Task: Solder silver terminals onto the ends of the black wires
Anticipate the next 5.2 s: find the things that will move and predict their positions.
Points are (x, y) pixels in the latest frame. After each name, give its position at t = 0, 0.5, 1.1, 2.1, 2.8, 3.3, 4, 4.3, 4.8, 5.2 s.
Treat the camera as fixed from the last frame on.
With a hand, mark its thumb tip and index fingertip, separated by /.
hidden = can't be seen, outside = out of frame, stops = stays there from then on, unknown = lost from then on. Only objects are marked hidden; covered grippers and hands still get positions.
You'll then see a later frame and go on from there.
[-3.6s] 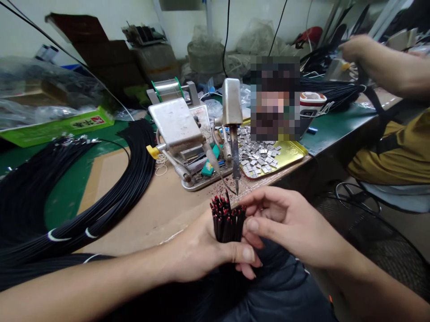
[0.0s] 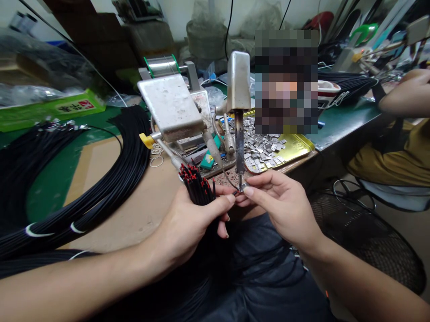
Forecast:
bundle of black wires with red tips: (198, 187) (198, 187) (199, 188) (198, 189) (209, 199) (228, 226) (214, 208) (215, 208) (207, 197) (202, 191)
small silver terminal: hidden hidden hidden hidden hidden hidden hidden (274, 148) (279, 161) (262, 187)
left hand: (240, 195)/(233, 193) (241, 197)/(233, 194) (242, 201)/(233, 196) (243, 202)/(234, 197) (252, 211)/(246, 212) (277, 256)/(264, 247) (262, 232)/(246, 229) (257, 229)/(251, 217) (252, 219)/(246, 206) (243, 205)/(240, 198)
right hand: (246, 190)/(248, 184) (244, 192)/(247, 185) (243, 195)/(249, 190) (243, 197)/(249, 192) (255, 207)/(258, 205) (238, 225)/(240, 227) (249, 206)/(252, 206) (280, 146)/(279, 141) (283, 154)/(281, 150) (261, 180)/(256, 182)

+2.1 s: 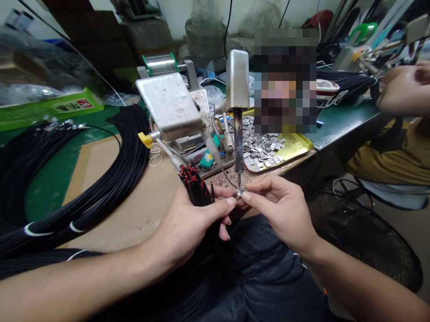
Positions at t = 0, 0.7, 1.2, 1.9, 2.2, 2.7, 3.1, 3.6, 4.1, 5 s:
bundle of black wires with red tips: (197, 188) (208, 198) (227, 224) (214, 207) (214, 207) (206, 196) (201, 190) (200, 188) (199, 188) (197, 186)
small silver terminal: hidden hidden hidden hidden (273, 147) (278, 160) (261, 186) (256, 181) (247, 188) (242, 187)
left hand: (242, 201)/(233, 196) (251, 209)/(245, 211) (275, 254)/(262, 245) (261, 230)/(245, 227) (256, 227)/(250, 215) (251, 218)/(245, 205) (242, 203)/(239, 197) (243, 200)/(238, 195) (242, 201)/(238, 196) (239, 195)/(232, 195)
right hand: (242, 196)/(248, 191) (254, 205)/(257, 204) (237, 223)/(239, 225) (247, 205)/(251, 205) (279, 146)/(278, 140) (282, 153)/(280, 149) (260, 179)/(255, 181) (256, 185)/(252, 175) (248, 186)/(252, 176) (244, 189)/(251, 175)

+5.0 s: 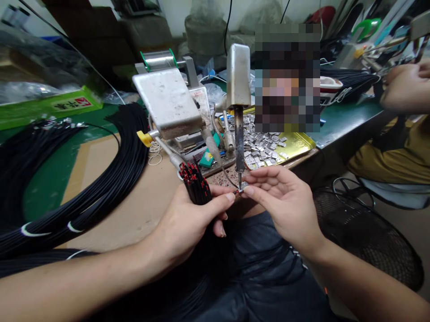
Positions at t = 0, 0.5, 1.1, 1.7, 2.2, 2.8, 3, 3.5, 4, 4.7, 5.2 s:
bundle of black wires with red tips: (196, 185) (196, 184) (197, 184) (198, 185) (197, 184) (196, 184) (196, 185) (199, 186) (219, 208) (220, 214) (216, 208)
small silver terminal: hidden hidden hidden hidden hidden hidden hidden hidden (281, 151) (300, 143) (264, 215)
left hand: (240, 195)/(233, 195) (239, 196)/(233, 197) (240, 196)/(234, 196) (243, 200)/(239, 201) (241, 198)/(234, 198) (242, 198)/(238, 200) (241, 197)/(237, 199) (243, 200)/(239, 201) (259, 220)/(247, 234) (264, 241)/(251, 234) (269, 235)/(244, 225)
right hand: (245, 189)/(252, 175) (245, 189)/(254, 175) (245, 190)/(253, 175) (244, 195)/(248, 186) (242, 195)/(248, 188) (242, 198)/(250, 189) (241, 196)/(249, 189) (242, 197)/(249, 192) (286, 152)/(285, 151) (300, 143)/(298, 146) (258, 223)/(253, 223)

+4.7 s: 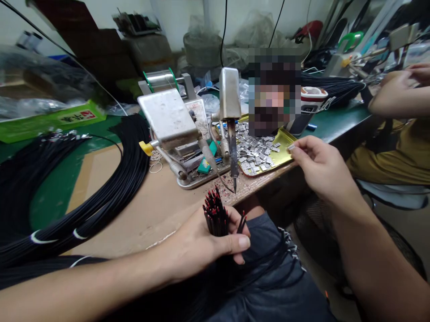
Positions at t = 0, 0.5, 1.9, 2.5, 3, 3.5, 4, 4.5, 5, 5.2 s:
bundle of black wires with red tips: (216, 217) (213, 212) (199, 197) (194, 193) (192, 191) (192, 191) (195, 193) stops
small silver terminal: (290, 149) (258, 218) (241, 191) (238, 192) (237, 191) (237, 192) (237, 196) stops
left hand: (257, 242)/(246, 236) (261, 236)/(239, 228) (243, 213)/(236, 202) (235, 200)/(230, 199) (232, 200)/(229, 199) (233, 200)/(229, 198) (235, 204)/(230, 201) (234, 204)/(230, 201) stops
right hand: (290, 150)/(289, 152) (252, 225)/(248, 226) (243, 196)/(244, 190) (239, 198)/(243, 188) (238, 196)/(242, 188) (238, 197)/(242, 188) (239, 200)/(245, 192) (240, 200)/(246, 193) (238, 202)/(246, 195) (238, 203)/(245, 197)

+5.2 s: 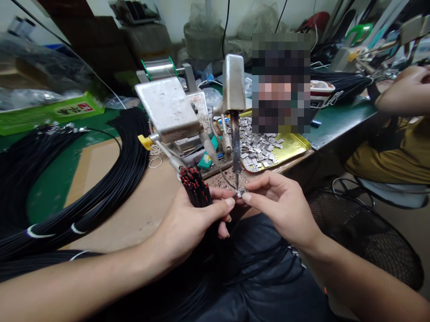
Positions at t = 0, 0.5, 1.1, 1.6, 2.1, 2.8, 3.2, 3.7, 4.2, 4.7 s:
bundle of black wires with red tips: (197, 189) (217, 209) (223, 219) (224, 220) (224, 221) (223, 221) (218, 215) (210, 205) (209, 206) (196, 190)
small silver terminal: hidden hidden hidden hidden hidden (252, 169) (269, 159) (259, 208) (253, 197) (247, 187)
left hand: (240, 202)/(235, 198) (262, 222)/(249, 235) (255, 233)/(249, 245) (254, 235)/(251, 245) (256, 246)/(252, 248) (267, 251)/(250, 253) (262, 242)/(251, 237) (260, 232)/(243, 226) (261, 231)/(240, 227) (240, 203)/(236, 194)
right hand: (240, 200)/(247, 193) (265, 161)/(263, 162) (263, 159)/(262, 164) (262, 161)/(259, 165) (258, 163)/(258, 166) (255, 169)/(256, 172) (272, 157)/(268, 161) (246, 216)/(249, 217) (243, 220)/(251, 225) (245, 189)/(250, 182)

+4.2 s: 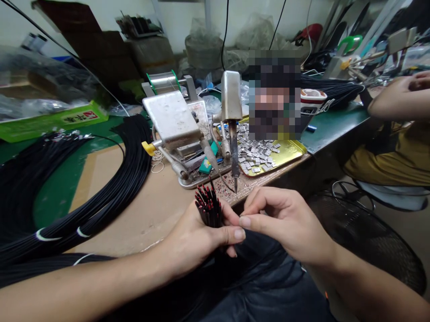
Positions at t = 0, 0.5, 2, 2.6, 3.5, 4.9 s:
bundle of black wires with red tips: (210, 208) (197, 193) (195, 190) (196, 192) (195, 193) (211, 208)
small silver terminal: (251, 199) (245, 190) (238, 191) (238, 195) (237, 196) hidden
left hand: (258, 231)/(239, 228) (239, 206)/(235, 197) (234, 200)/(231, 197) (235, 203)/(231, 198) (234, 203)/(231, 199) (250, 225)/(244, 230)
right hand: (241, 221)/(249, 226) (244, 193)/(248, 185) (239, 195)/(244, 188) (239, 202)/(246, 192) (238, 201)/(245, 194) (249, 217)/(252, 217)

